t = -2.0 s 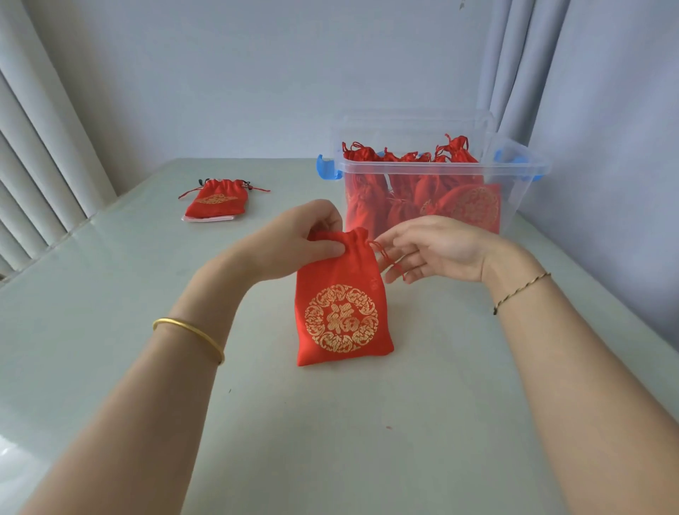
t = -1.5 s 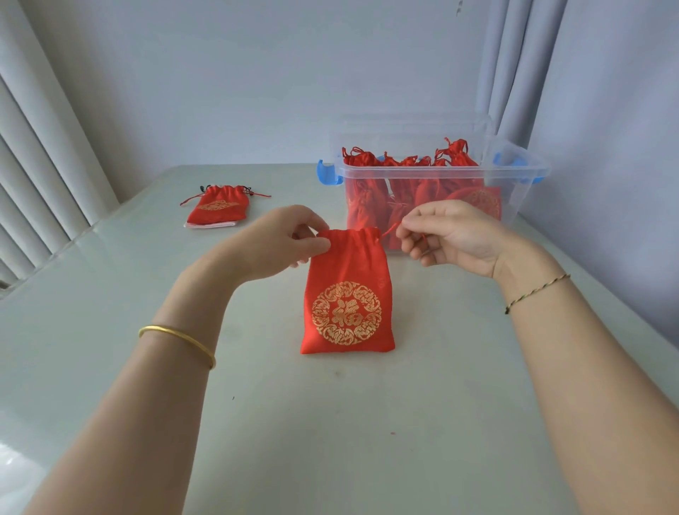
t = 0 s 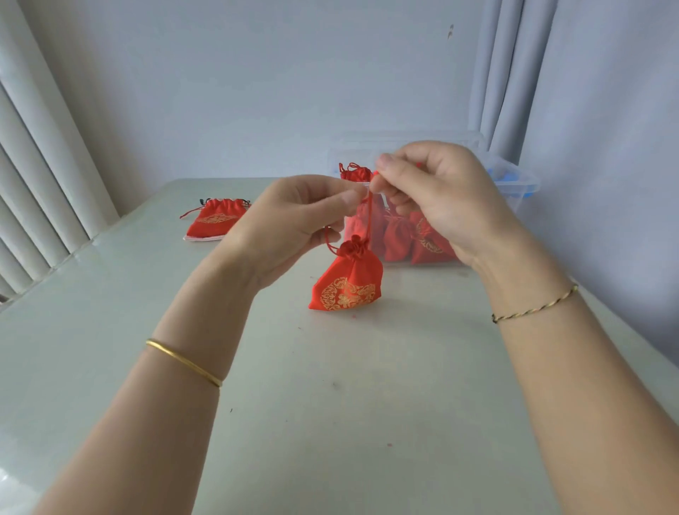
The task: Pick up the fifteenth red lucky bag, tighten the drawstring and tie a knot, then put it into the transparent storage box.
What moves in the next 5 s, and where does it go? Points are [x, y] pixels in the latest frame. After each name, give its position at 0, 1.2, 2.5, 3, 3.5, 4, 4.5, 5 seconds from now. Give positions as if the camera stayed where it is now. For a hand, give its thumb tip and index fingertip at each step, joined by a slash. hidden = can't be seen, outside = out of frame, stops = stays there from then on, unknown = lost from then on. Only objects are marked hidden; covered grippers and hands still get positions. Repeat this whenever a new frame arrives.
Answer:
red drawstring bag with gold emblem: [348, 280] [375, 300] [343, 300] [338, 302] [342, 298] [344, 289] [357, 283] [365, 290]
left hand: [357, 199]/[370, 199] [362, 216]/[389, 189] [350, 206]/[354, 221] [358, 217]/[359, 230] [341, 210]/[342, 215] [313, 195]/[310, 184] [355, 218]/[355, 216] [326, 226]/[333, 237]
right hand: [375, 155]/[371, 185] [364, 209]/[354, 225] [400, 172]/[410, 196] [376, 193]/[357, 213] [346, 228]/[348, 222] [355, 222]/[358, 232] [355, 219]/[367, 223] [377, 237]/[377, 237]

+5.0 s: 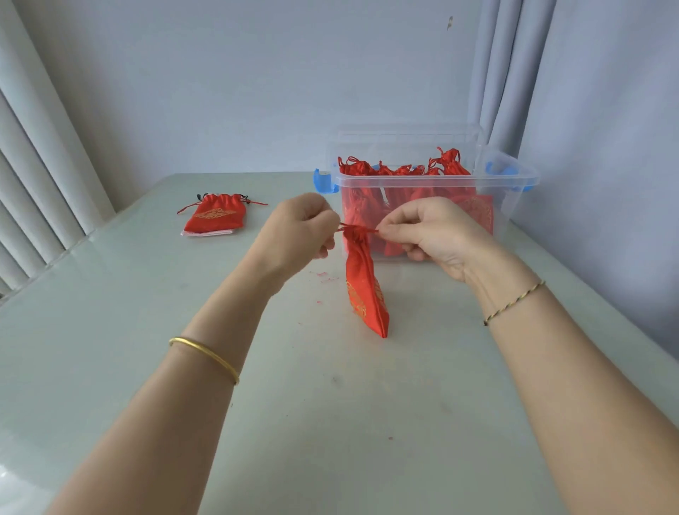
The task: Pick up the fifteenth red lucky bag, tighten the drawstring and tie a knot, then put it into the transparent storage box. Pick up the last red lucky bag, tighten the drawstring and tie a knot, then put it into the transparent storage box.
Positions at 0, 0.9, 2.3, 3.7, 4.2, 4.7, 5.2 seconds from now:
red drawstring bag with gold emblem: [365, 284] [437, 104] [412, 185] stops
red drawstring bag with gold emblem: [217, 213] [217, 213] [219, 210] [345, 280] [346, 278] stops
left hand: [325, 220]/[333, 231] [347, 166]/[357, 162] [235, 228]/[226, 213] [334, 228]/[339, 225] [334, 227]/[342, 222] [314, 242]/[323, 228] [292, 226]/[289, 232]
right hand: [377, 231]/[377, 231] [447, 68]/[435, 59] [315, 230]/[298, 231] [383, 247]/[371, 229] [406, 244]/[383, 240] [408, 220]/[401, 229] [419, 224]/[418, 228]

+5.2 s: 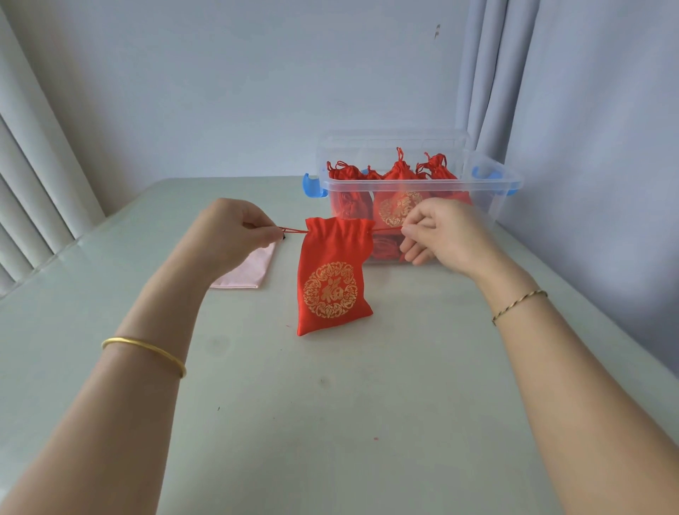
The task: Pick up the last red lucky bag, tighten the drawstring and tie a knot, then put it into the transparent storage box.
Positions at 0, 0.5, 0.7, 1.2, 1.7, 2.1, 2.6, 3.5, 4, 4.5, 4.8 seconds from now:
red drawstring bag with gold emblem: [333, 276] [336, 266] [333, 248] [331, 279] [330, 280] [330, 280] [312, 293] [334, 285] [336, 282] [337, 282] [340, 276]
left hand: [280, 230]/[277, 235] [254, 196]/[255, 222] [235, 195]/[225, 209] [341, 196]/[347, 201] [338, 196]/[350, 206] [340, 195]/[349, 213] [325, 199]/[334, 185] [323, 193]/[338, 162] [293, 180]/[314, 193] [275, 197]/[293, 228] [258, 210]/[253, 226]
right hand: [406, 227]/[404, 231] [411, 215]/[416, 226] [429, 216]/[434, 224] [350, 155]/[347, 179] [348, 169]/[335, 211] [334, 176]/[333, 217] [344, 206]/[357, 235] [342, 189]/[328, 209] [361, 190]/[370, 210] [386, 184]/[390, 198] [392, 197]/[399, 207]

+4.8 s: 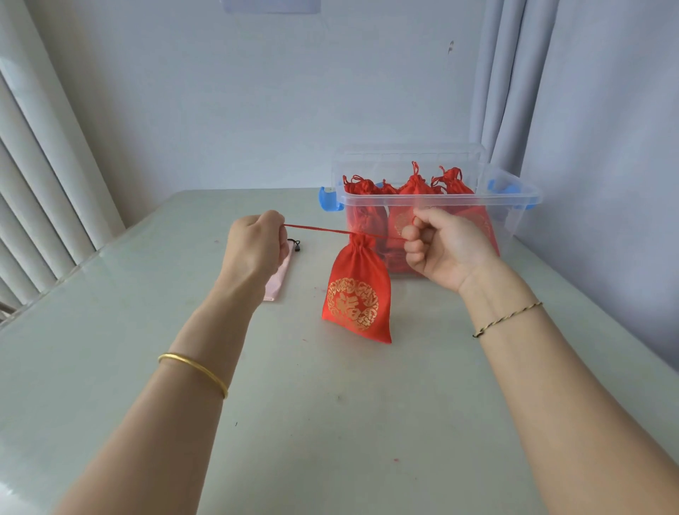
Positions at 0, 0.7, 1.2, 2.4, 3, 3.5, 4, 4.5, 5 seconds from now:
red drawstring bag with gold emblem: [358, 291] [352, 312] [351, 303] [364, 289] [349, 290] [386, 281] [479, 115] [485, 204] [484, 214]
left hand: [278, 225]/[273, 241] [370, 234]/[359, 250] [347, 214]/[357, 223] [361, 227]/[358, 217] [320, 221]/[327, 227] [355, 217]/[361, 226] [399, 142]/[404, 137] [376, 152]/[380, 141] [266, 237]/[267, 226]
right hand: [409, 212]/[418, 222] [372, 177]/[369, 202] [369, 220]/[359, 216] [359, 226]/[367, 236] [385, 235]/[391, 234] [372, 266]/[384, 269] [491, 92]/[486, 104] [506, 149]/[505, 150] [379, 171]/[357, 165]

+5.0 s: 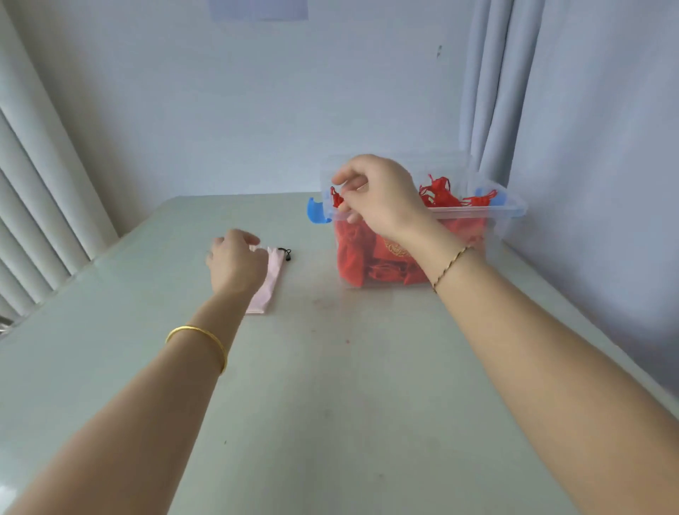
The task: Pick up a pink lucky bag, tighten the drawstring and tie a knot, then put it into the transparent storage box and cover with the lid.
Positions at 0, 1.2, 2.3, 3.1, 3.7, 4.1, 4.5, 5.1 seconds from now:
pink bag with black drawstring: [265, 280] [285, 387] [325, 354] [333, 344] [324, 318] [315, 335] [335, 359] [334, 351]
left hand: [252, 252]/[253, 240] [300, 280]/[298, 280] [314, 263]/[322, 244] [278, 256]/[278, 264] [241, 220]/[229, 237] [331, 231]/[336, 239] [360, 263]/[361, 279] [341, 248]/[350, 256]
right hand: [360, 189]/[338, 183] [339, 275]/[325, 250] [379, 241]/[387, 261] [389, 248]/[395, 263] [416, 234]/[428, 246] [408, 203]/[411, 221] [373, 205]/[353, 222] [347, 251]/[349, 264]

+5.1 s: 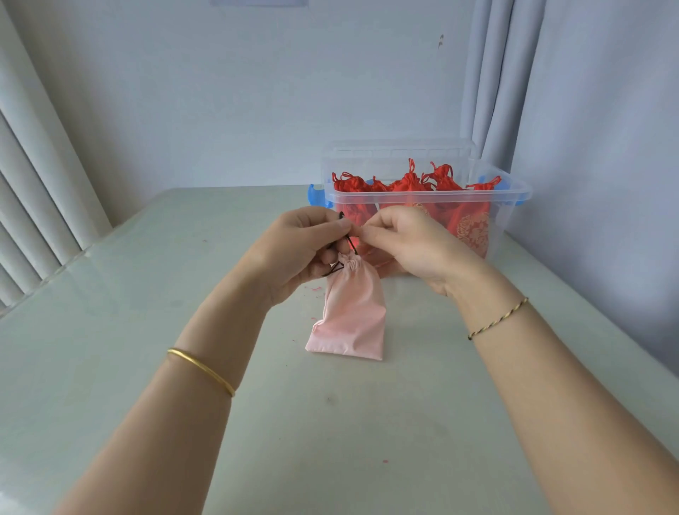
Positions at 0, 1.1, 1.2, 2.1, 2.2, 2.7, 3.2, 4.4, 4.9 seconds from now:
pink bag with black drawstring: [351, 311] [375, 316] [371, 318] [369, 310] [355, 296] [334, 304] [328, 335] [336, 344] [335, 342]
left hand: [349, 227]/[357, 236] [336, 220]/[355, 202] [342, 220]/[360, 206] [326, 208]/[326, 216] [316, 206]/[316, 216] [312, 201]/[313, 208] [348, 229]/[352, 236] [344, 239]/[348, 254] [341, 237]/[345, 248]
right hand: [354, 231]/[356, 244] [353, 232]/[337, 238] [347, 229]/[335, 237] [384, 210]/[387, 220] [386, 209]/[389, 219] [388, 217]/[393, 221] [378, 204]/[381, 218] [350, 248]/[350, 237] [368, 256]/[355, 242]

